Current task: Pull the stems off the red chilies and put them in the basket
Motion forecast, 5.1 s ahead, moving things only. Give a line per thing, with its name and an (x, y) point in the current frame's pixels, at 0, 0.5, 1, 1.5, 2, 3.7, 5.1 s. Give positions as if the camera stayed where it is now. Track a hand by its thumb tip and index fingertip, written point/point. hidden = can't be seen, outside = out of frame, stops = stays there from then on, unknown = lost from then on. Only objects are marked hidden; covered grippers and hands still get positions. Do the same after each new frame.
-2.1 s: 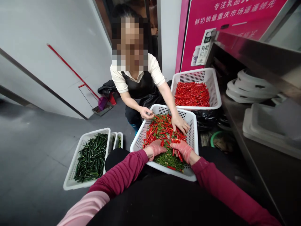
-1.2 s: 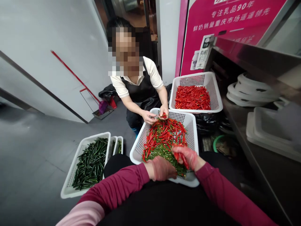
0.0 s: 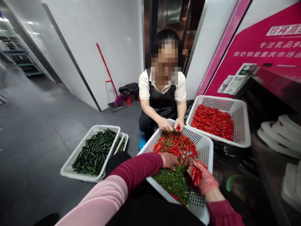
handful of red chilies: (196, 175) (193, 172) (185, 175) (190, 172) (189, 178) (236, 129) hidden
left hand: (174, 171)/(175, 169) (180, 146)/(176, 149) (183, 154)/(179, 157) (170, 145)/(169, 149) (180, 159)/(180, 157) (170, 166)/(174, 160) unknown
right hand: (192, 162)/(194, 162) (186, 161)/(188, 160) (178, 164)/(178, 165) (184, 162)/(186, 162) (181, 167)/(182, 170) (232, 121)/(230, 124) (201, 157)/(201, 160)

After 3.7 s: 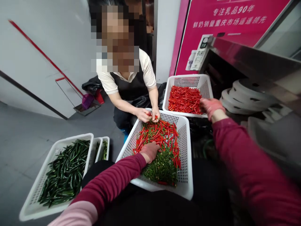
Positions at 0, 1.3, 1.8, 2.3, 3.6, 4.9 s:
handful of red chilies: hidden (185, 157) hidden hidden (175, 163) (171, 172)
right hand: (198, 100)/(197, 102) (179, 144)/(179, 146) (168, 186)/(163, 187) (165, 187)/(161, 188) (167, 154)/(169, 154) (164, 165)/(162, 163)

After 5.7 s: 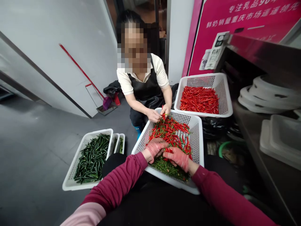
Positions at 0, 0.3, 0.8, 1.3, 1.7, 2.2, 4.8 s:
handful of red chilies: (169, 153) (171, 155) (174, 169) (175, 164) (180, 163) (184, 155) (181, 156)
left hand: (169, 144)/(165, 147) (169, 147)/(163, 151) (173, 160)/(168, 162) (172, 155)/(171, 157) (167, 150)/(169, 150) (163, 152)/(164, 149) (159, 144)/(157, 147)
right hand: (162, 154)/(165, 156) (167, 159)/(170, 163) (174, 178)/(177, 178) (170, 166)/(175, 172) (174, 162)/(178, 169) (175, 148)/(173, 149) (172, 145)/(174, 148)

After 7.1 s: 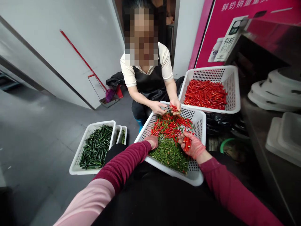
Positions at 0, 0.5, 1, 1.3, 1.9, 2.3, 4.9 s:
handful of red chilies: (187, 143) (176, 155) (184, 143) (179, 145) (187, 142) (183, 142) (182, 143)
right hand: (183, 133)/(184, 137) (167, 151)/(172, 155) (179, 137)/(178, 137) (172, 139)/(173, 138) (182, 134)/(182, 136) (178, 135)/(178, 136) (179, 134)/(179, 135)

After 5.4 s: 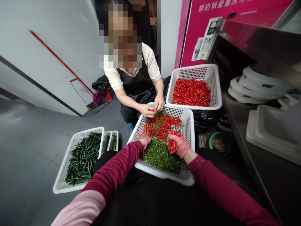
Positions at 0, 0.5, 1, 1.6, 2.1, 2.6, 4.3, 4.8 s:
handful of red chilies: (173, 144) (172, 146) (172, 149) (171, 148) (182, 140) hidden hidden hidden
handful of red chilies: hidden hidden hidden hidden hidden hidden (168, 154) (170, 143)
left hand: (153, 140)/(150, 140) (165, 149)/(161, 151) (155, 133)/(157, 139) (165, 142)/(165, 148) (165, 161)/(162, 159) (153, 139)/(158, 143) unknown
right hand: (169, 136)/(169, 137) (165, 138)/(166, 140) (165, 141)/(165, 144) (165, 141)/(165, 141) (175, 130)/(175, 131) (156, 142)/(157, 140) (163, 148)/(164, 149) (167, 138)/(167, 140)

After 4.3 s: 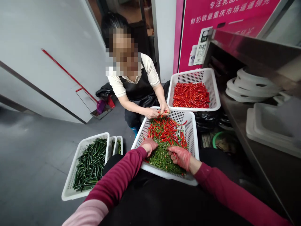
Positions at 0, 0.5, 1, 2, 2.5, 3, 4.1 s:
handful of red chilies: (173, 154) (174, 144) (173, 146) (170, 145) (176, 148) (172, 145) (170, 151)
right hand: (168, 149)/(169, 150) (170, 139)/(170, 141) (166, 143)/(170, 146) (164, 146)/(165, 146) (170, 144)/(172, 148) (166, 144)/(169, 147) (163, 146)/(165, 148)

